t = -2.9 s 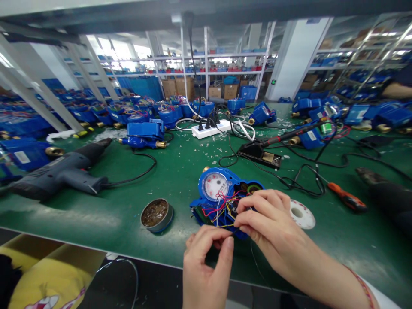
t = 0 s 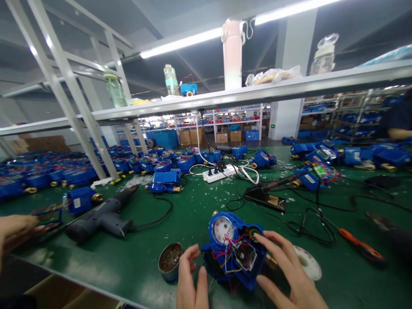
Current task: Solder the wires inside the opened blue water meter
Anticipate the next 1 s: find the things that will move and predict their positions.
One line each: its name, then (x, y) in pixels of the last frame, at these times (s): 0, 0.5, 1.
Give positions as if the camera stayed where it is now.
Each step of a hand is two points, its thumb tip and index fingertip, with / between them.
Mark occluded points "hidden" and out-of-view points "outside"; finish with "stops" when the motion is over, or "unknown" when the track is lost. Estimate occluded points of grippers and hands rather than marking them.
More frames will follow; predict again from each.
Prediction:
opened blue water meter: (233, 249) (238, 247) (235, 233)
right hand: (264, 270)/(260, 238) (261, 264)/(259, 221) (250, 243)/(255, 207)

